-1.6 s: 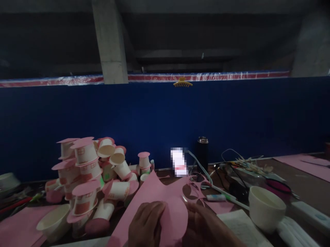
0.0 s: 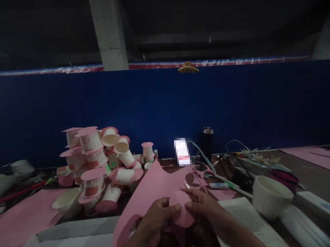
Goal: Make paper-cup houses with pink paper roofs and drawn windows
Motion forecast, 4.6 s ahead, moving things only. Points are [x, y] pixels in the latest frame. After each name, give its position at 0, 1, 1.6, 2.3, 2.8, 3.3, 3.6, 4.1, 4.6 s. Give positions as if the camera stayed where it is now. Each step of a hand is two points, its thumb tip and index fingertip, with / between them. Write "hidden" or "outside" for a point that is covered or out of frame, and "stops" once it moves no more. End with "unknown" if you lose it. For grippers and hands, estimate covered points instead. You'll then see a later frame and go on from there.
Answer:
pink paper circle: [181, 209] [182, 203] [181, 200] [199, 186] [199, 180] [207, 179] [230, 178] [257, 186] [188, 194]
pink paper sheet with cutouts: [150, 191] [150, 191] [150, 191] [166, 196] [163, 198] [168, 187] [163, 179] [166, 230] [177, 235]
left hand: [181, 203]/[184, 203] [182, 204]/[177, 213] [181, 202]/[178, 208] [147, 184]/[149, 181] [138, 193]/[135, 196] [140, 176]/[141, 175] [128, 166]/[127, 167] [144, 215]/[139, 222] [157, 200]/[157, 203]

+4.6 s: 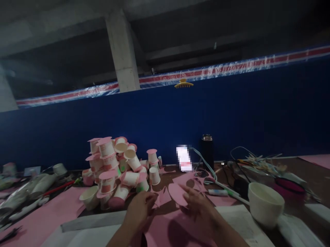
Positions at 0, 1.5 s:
pink paper circle: [178, 194] [185, 196]
pink paper sheet with cutouts: [168, 228] [172, 223]
white paper cup: [154, 176] [159, 189]
left hand: [155, 199]/[156, 203] [159, 190]/[152, 176]

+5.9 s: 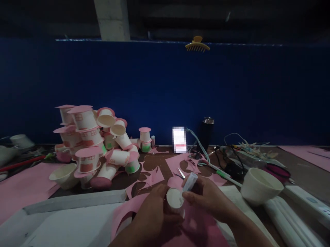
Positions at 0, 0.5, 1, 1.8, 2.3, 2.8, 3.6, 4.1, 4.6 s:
glue tube: [189, 183] [192, 179] [194, 176] [191, 177] [188, 179] [198, 196] [195, 186] [187, 177] [178, 173]
right hand: [184, 192]/[186, 188] [185, 186]/[187, 187] [185, 181]/[187, 183] [182, 179]/[189, 187] [180, 183]/[187, 188] [191, 206]/[188, 200] [185, 193]/[187, 188] [181, 176]/[182, 181] [173, 179]/[172, 177]

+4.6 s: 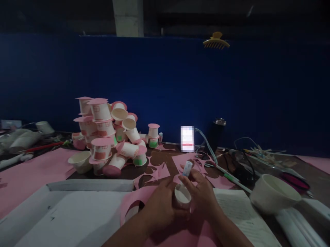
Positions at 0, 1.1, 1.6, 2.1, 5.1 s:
glue tube: [187, 170] [186, 177] [186, 174] [188, 173] [181, 183]
right hand: [181, 175]/[180, 174] [185, 183]/[181, 176] [182, 178]/[180, 175] [185, 177]/[184, 171] [183, 188]/[178, 178]

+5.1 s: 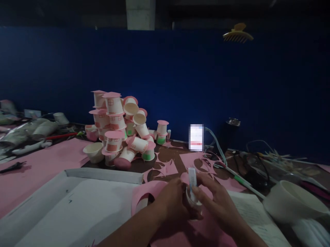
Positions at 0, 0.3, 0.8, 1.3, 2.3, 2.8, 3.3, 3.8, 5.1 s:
glue tube: [192, 181] [203, 185] [200, 192] [210, 191] [202, 188] [208, 182] [203, 182] [205, 179] [202, 180]
left hand: [204, 219]/[199, 205] [201, 218]/[194, 203] [201, 218]/[194, 200] [202, 219]/[192, 198] [201, 217]/[193, 202] unknown
right hand: [195, 186]/[189, 176] [200, 188]/[197, 180] [197, 196]/[197, 194] [207, 194]/[205, 193] [197, 191]/[200, 190] [199, 183]/[205, 186] [194, 181]/[202, 188] [199, 178]/[206, 186] [202, 184]/[197, 164]

